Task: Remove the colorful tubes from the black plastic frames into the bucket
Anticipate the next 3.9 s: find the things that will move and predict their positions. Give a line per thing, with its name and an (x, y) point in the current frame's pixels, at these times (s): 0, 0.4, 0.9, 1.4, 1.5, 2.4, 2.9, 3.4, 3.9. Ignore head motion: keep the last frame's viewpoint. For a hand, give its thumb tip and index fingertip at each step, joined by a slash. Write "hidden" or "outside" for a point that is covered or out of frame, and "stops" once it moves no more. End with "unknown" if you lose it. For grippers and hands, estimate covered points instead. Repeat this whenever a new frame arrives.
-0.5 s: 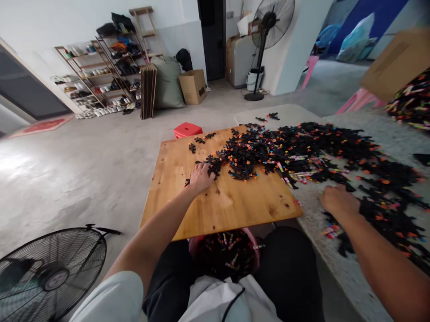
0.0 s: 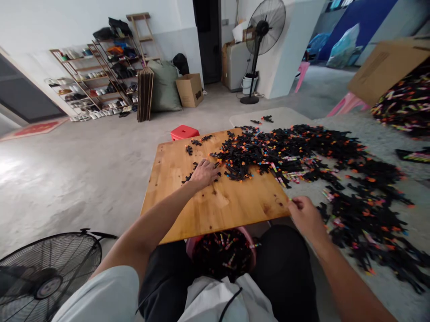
black plastic frame: (214, 173) (233, 184) (223, 180) (223, 180) (223, 180) (227, 192) (231, 198) (232, 202) (232, 203)
colorful tube: (290, 200) (252, 198) (249, 201) (244, 208) (237, 205) (226, 202) (236, 201) (243, 203) (243, 204)
left hand: (218, 175)/(220, 174) (233, 188)/(236, 184) (212, 172)/(213, 169) (210, 168)/(212, 169) (214, 173)/(215, 169) (219, 183)/(220, 178) (230, 201)/(233, 197) (236, 213)/(233, 202) (237, 214)/(234, 204)
right hand: (288, 202)/(290, 200) (252, 200)/(248, 194) (247, 202)/(248, 205) (243, 202)/(246, 206) (237, 200)/(238, 204) (227, 197)/(227, 201) (236, 200)/(235, 199) (247, 204)/(246, 202) (248, 207)/(243, 203)

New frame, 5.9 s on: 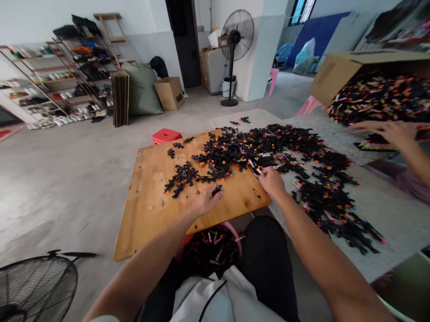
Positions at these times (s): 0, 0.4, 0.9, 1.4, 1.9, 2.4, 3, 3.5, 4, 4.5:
black plastic frame: (216, 191) (226, 194) (225, 198) (225, 200) (223, 205) (215, 233) hidden hidden hidden hidden
colorful tube: (259, 172) (234, 194) (234, 197) (235, 198) (232, 206) (229, 237) hidden hidden hidden hidden
black plastic frame: hidden hidden hidden hidden hidden hidden (209, 180) (209, 193) (217, 200) (218, 203)
colorful tube: hidden hidden hidden hidden hidden hidden (270, 174) (227, 200) (227, 199) (227, 203)
left hand: (221, 192)/(222, 193) (228, 201)/(229, 192) (228, 204)/(229, 193) (230, 205)/(230, 196) (228, 210)/(231, 203) (221, 238)/(218, 238) (211, 184)/(208, 181) (213, 195)/(215, 196) (223, 205)/(224, 206) (224, 208)/(223, 210)
right hand: (259, 175)/(260, 175) (238, 197)/(233, 194) (238, 200)/(233, 196) (240, 201)/(234, 197) (238, 209)/(232, 204) (250, 209)/(245, 210) (270, 177)/(272, 176) (228, 201)/(227, 201) stops

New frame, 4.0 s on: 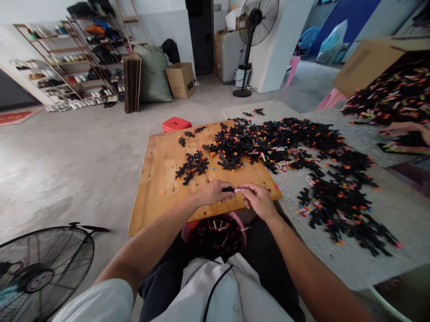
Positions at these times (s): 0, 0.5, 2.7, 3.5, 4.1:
black plastic frame: hidden hidden (207, 172) (225, 188) (226, 193)
left hand: (234, 195)/(234, 196) (235, 198)/(234, 200) (205, 173)/(208, 171) (229, 192)/(231, 186) (229, 196)/(230, 191)

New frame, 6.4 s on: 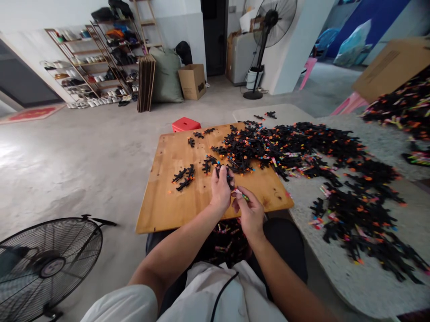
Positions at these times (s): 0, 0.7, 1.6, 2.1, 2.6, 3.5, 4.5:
black plastic frame: (228, 179) (228, 180) (225, 179) (225, 184) (221, 190) hidden hidden
colorful tube: (238, 192) (235, 192) (232, 192) (236, 201) (236, 202) hidden hidden
black plastic frame: hidden hidden hidden hidden hidden (189, 169) (226, 195)
colorful tube: hidden hidden hidden hidden hidden (292, 170) (239, 192)
left hand: (225, 165)/(227, 173) (224, 166)/(226, 175) (222, 169)/(224, 176) (236, 191)/(236, 187) (228, 201)/(229, 194) (194, 171)/(191, 170) (234, 201)/(235, 199)
right hand: (238, 193)/(236, 189) (239, 200)/(234, 189) (234, 203)/(228, 192) (237, 205)/(233, 198) (238, 207)/(233, 201) (293, 174)/(290, 175) (244, 193)/(238, 191)

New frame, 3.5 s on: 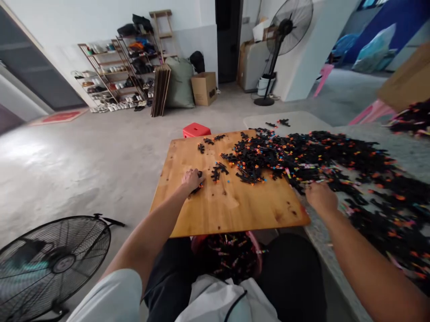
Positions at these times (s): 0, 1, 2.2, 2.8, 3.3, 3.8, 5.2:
black plastic frame: (199, 175) (237, 207) (238, 219) hidden hidden hidden hidden
colorful tube: (309, 182) (251, 205) (250, 222) hidden hidden hidden hidden
black plastic frame: hidden (192, 193) (192, 193) (198, 190) (212, 192) (229, 190) (233, 197)
colorful tube: hidden hidden hidden hidden (306, 184) hidden (243, 207)
left hand: (204, 178)/(200, 176) (247, 215)/(247, 212) (246, 231)/(249, 226) (199, 191)/(197, 188) (212, 183)/(211, 186) (224, 175)/(223, 181) (232, 177)/(230, 185)
right hand: (310, 188)/(307, 188) (257, 206)/(251, 203) (255, 226)/(248, 223) (306, 207)/(298, 208) (308, 184)/(309, 188) unknown

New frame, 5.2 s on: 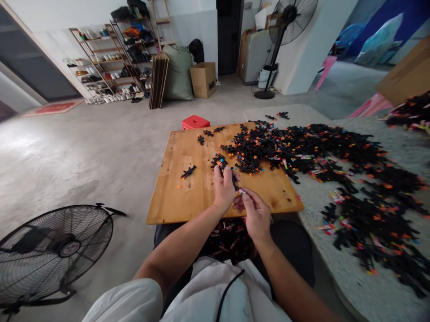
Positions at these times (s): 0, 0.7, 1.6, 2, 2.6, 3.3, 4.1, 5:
black plastic frame: (232, 178) (233, 179) (235, 180) (235, 174) (234, 178) (227, 184) (228, 185) (233, 219)
colorful tube: (241, 191) (243, 191) (243, 191) (246, 192) (250, 188) (249, 189) (249, 191) hidden
left hand: (231, 164)/(229, 172) (232, 165)/(230, 171) (236, 166)/(233, 173) (243, 170)/(238, 171) (242, 180)/(241, 181) (242, 188)/(235, 187) (245, 190)/(236, 187) (206, 179)/(202, 178)
right hand: (245, 194)/(240, 191) (246, 194)/(241, 191) (247, 194)/(241, 190) (250, 194)/(245, 191) (252, 191)/(250, 186) (252, 191)/(248, 188) (253, 192)/(248, 190) (251, 220)/(246, 219)

